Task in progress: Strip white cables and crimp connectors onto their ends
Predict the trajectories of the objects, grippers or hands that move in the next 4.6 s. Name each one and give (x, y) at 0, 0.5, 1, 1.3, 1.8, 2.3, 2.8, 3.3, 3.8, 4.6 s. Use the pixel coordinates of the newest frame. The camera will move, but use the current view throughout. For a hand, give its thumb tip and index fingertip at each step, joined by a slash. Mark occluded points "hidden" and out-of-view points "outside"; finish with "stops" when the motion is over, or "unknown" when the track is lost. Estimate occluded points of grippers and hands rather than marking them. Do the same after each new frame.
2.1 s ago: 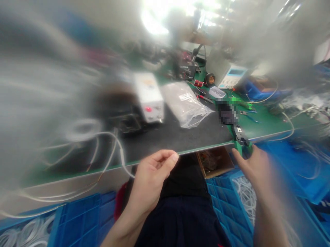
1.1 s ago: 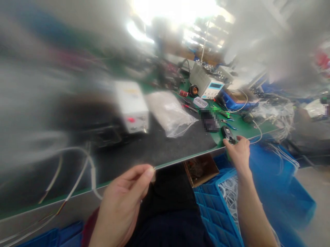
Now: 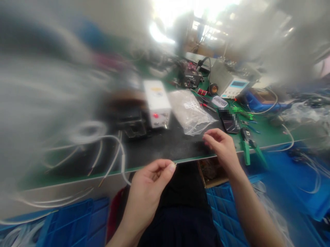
coiled white cable: (123, 154) (121, 158) (120, 159) (118, 160) (117, 162) (116, 162) (116, 163) (114, 160) (114, 158) (111, 160)
small clear plug connector: (205, 138) (190, 166) (183, 173) (181, 174) (179, 184) (179, 190) (177, 193) (159, 167) (150, 164) (145, 174)
left hand: (175, 164)/(175, 167) (178, 171)/(179, 177) (180, 174)/(183, 182) (178, 175)/(181, 181) (177, 188)/(180, 192) (177, 191)/(177, 193) (178, 194)/(172, 198) (155, 178)/(153, 176) (137, 169)/(137, 157) (143, 177)/(141, 173)
right hand: (204, 135)/(204, 136) (192, 168)/(189, 163) (184, 173)/(185, 167) (182, 175)/(180, 170) (182, 187)/(177, 181) (183, 191)/(178, 191) (180, 192)/(176, 193) (160, 189)/(155, 184) (144, 191)/(147, 199) (144, 191)/(143, 198)

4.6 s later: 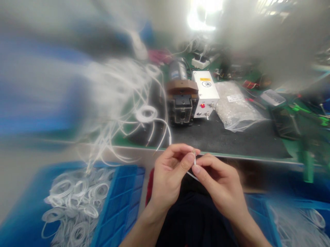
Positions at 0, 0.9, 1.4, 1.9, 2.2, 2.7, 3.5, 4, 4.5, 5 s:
small clear plug connector: (194, 153) (183, 125) (182, 125) (182, 124) (182, 123) (182, 122) (188, 149) (191, 158) (186, 161) (187, 162)
left hand: (193, 155)/(191, 151) (187, 162)/(187, 161) (188, 160)/(188, 157) (187, 160)/(187, 155) (185, 160)/(184, 154) (185, 160)/(183, 153) (181, 158)/(179, 147) (189, 163)/(189, 155) (188, 163)/(190, 157) (188, 164)/(191, 157)
right hand: (193, 167)/(191, 172) (180, 132)/(182, 138) (180, 131)/(181, 136) (180, 129)/(182, 134) (180, 125)/(182, 131) (180, 125)/(182, 130) (188, 161)/(192, 172) (191, 170)/(193, 181) (189, 172)/(193, 183) (191, 174)/(193, 185)

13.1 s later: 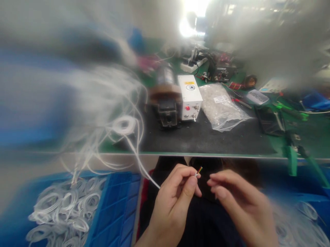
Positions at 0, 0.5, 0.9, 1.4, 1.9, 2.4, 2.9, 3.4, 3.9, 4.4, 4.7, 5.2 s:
left hand: (197, 178)/(202, 179) (191, 184)/(196, 186) (193, 186)/(198, 188) (195, 185)/(193, 185) (196, 179)/(196, 177) (192, 180)/(192, 174) (189, 178)/(193, 182) (189, 177)/(193, 180) (189, 176)/(191, 181) (188, 171)/(188, 176) (189, 171)/(191, 176) (188, 171)/(192, 177)
right hand: (210, 187)/(208, 180) (197, 181)/(195, 180) (197, 182)/(196, 181) (191, 191)/(189, 189) (191, 186)/(193, 193) (189, 185)/(198, 200) (188, 185)/(197, 201) (187, 185)/(197, 200) (186, 186)/(196, 197) (185, 184)/(194, 194) (188, 182)/(193, 192) (188, 179)/(193, 189)

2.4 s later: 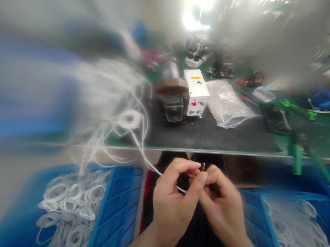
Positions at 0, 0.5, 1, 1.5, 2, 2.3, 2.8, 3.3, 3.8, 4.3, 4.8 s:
left hand: (198, 174)/(199, 168) (196, 172)/(200, 176) (196, 171)/(200, 174) (195, 170)/(197, 175) (195, 165)/(195, 170) (195, 165)/(197, 170) (194, 165)/(198, 171) (203, 173)/(204, 170) (201, 175)/(203, 174) (204, 179)/(207, 178) (206, 179)/(207, 179)
right hand: (195, 179)/(204, 194) (193, 179)/(203, 194) (193, 179)/(203, 193) (192, 179)/(201, 191) (191, 178)/(199, 188) (193, 176)/(199, 186) (194, 173)/(198, 183) (194, 175)/(201, 184) (211, 174)/(212, 173) (210, 172)/(211, 177) (211, 173)/(212, 178)

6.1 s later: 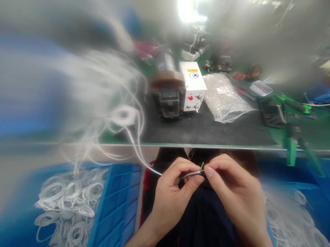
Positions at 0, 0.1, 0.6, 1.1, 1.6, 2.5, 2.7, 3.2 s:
left hand: (200, 175)/(201, 174) (199, 172)/(199, 173) (191, 172)/(193, 175) (194, 171)/(196, 176) (195, 171)/(198, 178) (199, 173)/(202, 178) (199, 173)/(201, 179) (197, 173)/(200, 180)
right hand: (206, 168)/(207, 175) (205, 169)/(205, 175) (199, 174)/(201, 185) (203, 170)/(204, 177) (201, 172)/(202, 169) (205, 172)/(205, 177) (204, 171)/(206, 176) (205, 169)/(206, 177)

